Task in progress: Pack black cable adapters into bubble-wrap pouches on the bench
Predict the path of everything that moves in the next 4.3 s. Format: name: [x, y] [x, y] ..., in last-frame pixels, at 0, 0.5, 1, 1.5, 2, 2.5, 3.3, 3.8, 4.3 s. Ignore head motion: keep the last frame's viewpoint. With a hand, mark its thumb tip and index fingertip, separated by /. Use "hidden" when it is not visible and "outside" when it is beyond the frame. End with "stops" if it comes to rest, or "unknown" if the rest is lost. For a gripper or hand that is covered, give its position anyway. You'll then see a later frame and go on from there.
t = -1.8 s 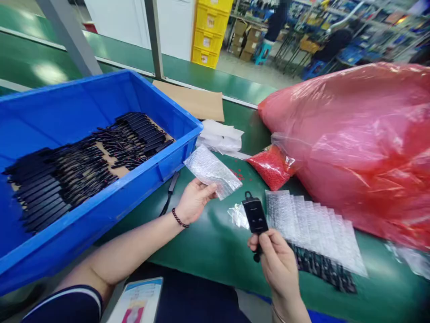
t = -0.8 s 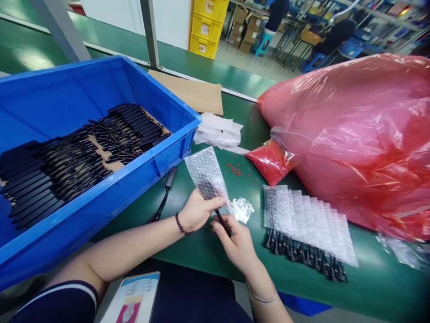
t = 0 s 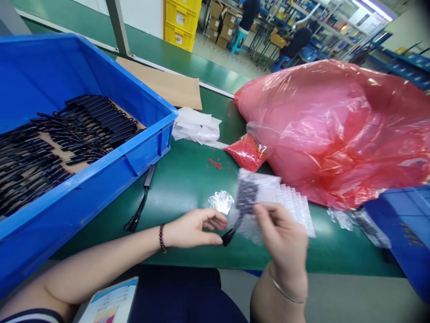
black cable adapter: [150, 175] [164, 174] [177, 173] [189, 172] [188, 172] [187, 166] [193, 164] [192, 175] [206, 186]
left hand: [223, 244]/[226, 224] [160, 174]/[153, 171] [153, 180]/[157, 171] [189, 175]/[189, 157] [194, 187]/[187, 161] [190, 180]/[187, 154] [190, 167]/[188, 149] [202, 184]/[194, 164] [206, 186]/[206, 173]
right hand: [258, 210]/[258, 207] [248, 192]/[258, 198] [222, 186]/[226, 183] [191, 197]/[185, 196] [189, 198]/[185, 197] [208, 190]/[188, 192] [194, 198]/[197, 188] [200, 193]/[201, 188] [212, 188]/[215, 180]

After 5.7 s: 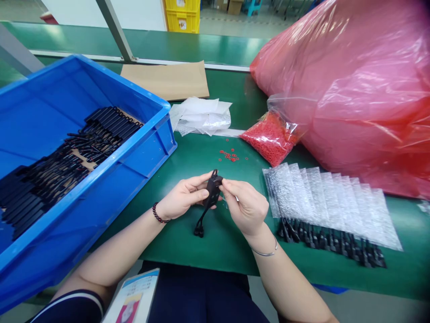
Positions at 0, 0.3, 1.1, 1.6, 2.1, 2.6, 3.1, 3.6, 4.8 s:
black cable adapter: [213, 188] [213, 188] [213, 186] [214, 187] [216, 189] [206, 176] [206, 176] [204, 176] [186, 166]
clear protective film strip: hidden hidden hidden hidden [225, 189] [253, 194] [235, 195] hidden hidden
left hand: [207, 194]/[216, 173] [208, 194]/[216, 172] [207, 193]/[215, 171] [210, 193]/[218, 171] [211, 194]/[219, 174] [202, 177]/[205, 162] [202, 177]/[205, 161] [198, 173]/[206, 165] [173, 170]/[188, 153]
right hand: [224, 191]/[223, 185] [224, 193]/[224, 187] [223, 194]/[222, 187] [223, 190]/[233, 186] [230, 190]/[234, 189] [258, 190]/[272, 186] [240, 196]/[240, 192] [239, 194]/[240, 185] [211, 169]/[212, 166]

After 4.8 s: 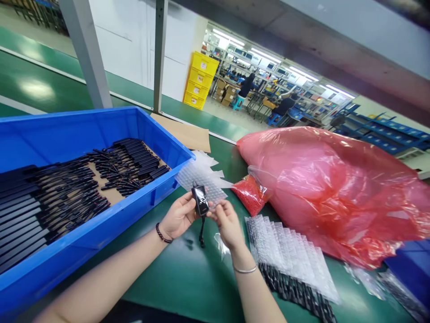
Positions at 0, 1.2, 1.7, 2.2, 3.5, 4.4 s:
black cable adapter: [200, 200] [257, 202] [236, 202] [213, 210] [198, 202] [231, 230]
bubble-wrap pouch: [202, 179] [217, 200] [188, 186] [186, 182] [198, 196] [233, 222]
left hand: [197, 201]/[206, 191] [213, 221]/[212, 201] [192, 195]/[194, 188] [190, 192]/[193, 187] [212, 219]/[207, 218] [227, 249]/[227, 227]
right hand: [218, 207]/[216, 205] [230, 218]/[241, 212] [231, 226]/[228, 217] [218, 233]/[209, 235] [203, 230]/[200, 241] [245, 234]/[247, 230]

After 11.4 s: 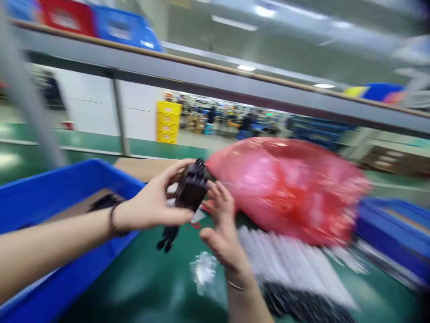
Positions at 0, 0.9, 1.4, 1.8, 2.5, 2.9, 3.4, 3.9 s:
bunch of black cable adapters: [191, 191] hidden hidden [233, 210] [237, 207] [232, 206] [237, 208] [241, 210]

